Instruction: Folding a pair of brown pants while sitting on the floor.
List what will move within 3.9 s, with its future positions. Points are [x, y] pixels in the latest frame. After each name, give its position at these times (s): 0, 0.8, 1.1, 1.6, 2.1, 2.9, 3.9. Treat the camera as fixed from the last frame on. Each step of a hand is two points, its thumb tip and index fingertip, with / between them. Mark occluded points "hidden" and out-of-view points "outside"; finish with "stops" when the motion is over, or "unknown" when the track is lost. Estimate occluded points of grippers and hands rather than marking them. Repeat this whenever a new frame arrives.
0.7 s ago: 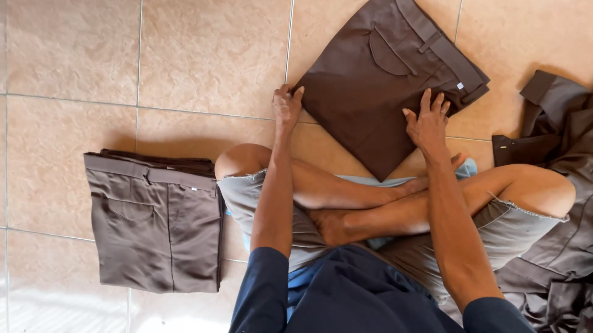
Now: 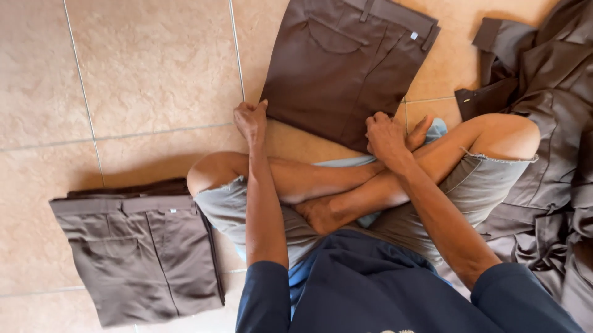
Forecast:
folded brown pants: [347, 67] [330, 61] [314, 61] [309, 61] [314, 73] [317, 80] [72, 310]
left hand: [267, 103]/[257, 109] [269, 107]/[265, 111] [276, 115]/[268, 120] [256, 99]/[251, 101] [261, 98]/[249, 98] [263, 99]/[248, 95] outside
right hand: [368, 133]/[373, 125] [358, 118]/[361, 117] [387, 67]/[403, 58] [386, 89]/[394, 92] [370, 76]/[386, 78] [372, 67]/[380, 68] [89, 189]/[103, 176]

